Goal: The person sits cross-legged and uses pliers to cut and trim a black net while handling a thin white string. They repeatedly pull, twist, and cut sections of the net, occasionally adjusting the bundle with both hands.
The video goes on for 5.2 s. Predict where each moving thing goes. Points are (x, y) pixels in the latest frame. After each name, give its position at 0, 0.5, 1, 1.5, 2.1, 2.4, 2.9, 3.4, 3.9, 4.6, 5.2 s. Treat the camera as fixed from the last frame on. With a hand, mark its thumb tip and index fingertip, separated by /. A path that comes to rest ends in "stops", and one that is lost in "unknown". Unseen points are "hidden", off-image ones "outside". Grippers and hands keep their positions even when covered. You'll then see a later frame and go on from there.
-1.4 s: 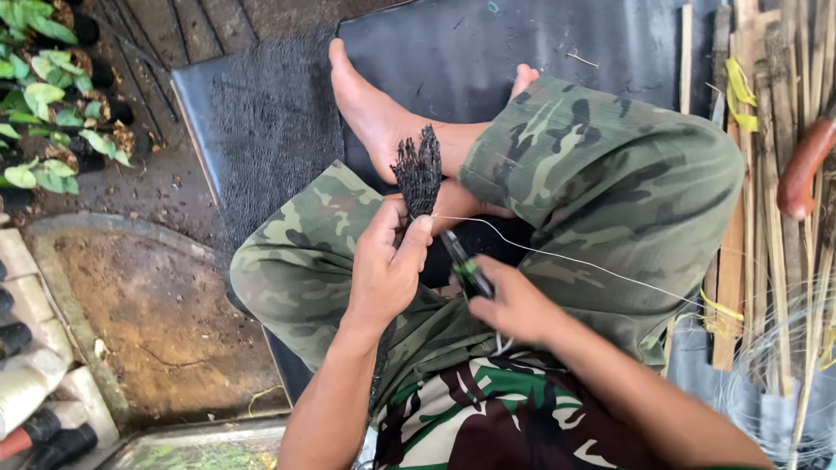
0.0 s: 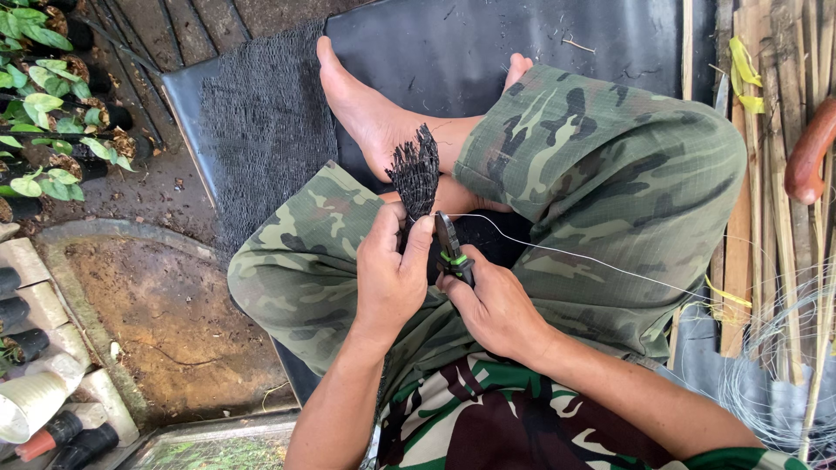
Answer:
black net bundle: (415, 183) (414, 178) (409, 183) (411, 191) (407, 209) (406, 209) (416, 212) (438, 236) (441, 239) (435, 231) (434, 227)
black and green pliers: (453, 257) (469, 258) (482, 240) (461, 257) (453, 274) (456, 274) (473, 273) (489, 290) (493, 282) stops
thin white wire: (581, 257) (586, 257) (621, 284) (676, 325) stops
left hand: (426, 217)/(425, 209) (415, 210)/(408, 215) (414, 221)/(420, 222) (417, 228)/(419, 225) (420, 245)/(409, 238) (419, 245)/(407, 238) (420, 250)/(422, 254) (426, 270)/(425, 282) (429, 269)/(431, 282) (439, 260)/(426, 267) (435, 254)/(423, 263)
right hand: (448, 282)/(452, 274) (465, 278)/(461, 271) (475, 252)/(479, 221) (452, 277)/(452, 267) (451, 298)/(451, 294) (454, 299)/(457, 294) (471, 311)/(478, 306) (494, 334)/(493, 294) (510, 305)/(493, 280) (489, 313)/(519, 281) (501, 303)/(512, 269)

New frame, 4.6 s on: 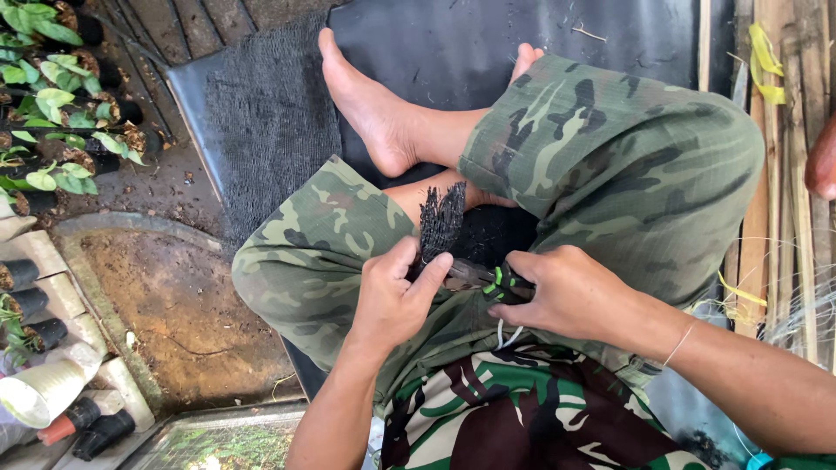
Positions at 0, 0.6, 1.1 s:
right hand: (493, 312)/(524, 280) (506, 302)/(518, 268) (501, 295)/(522, 272)

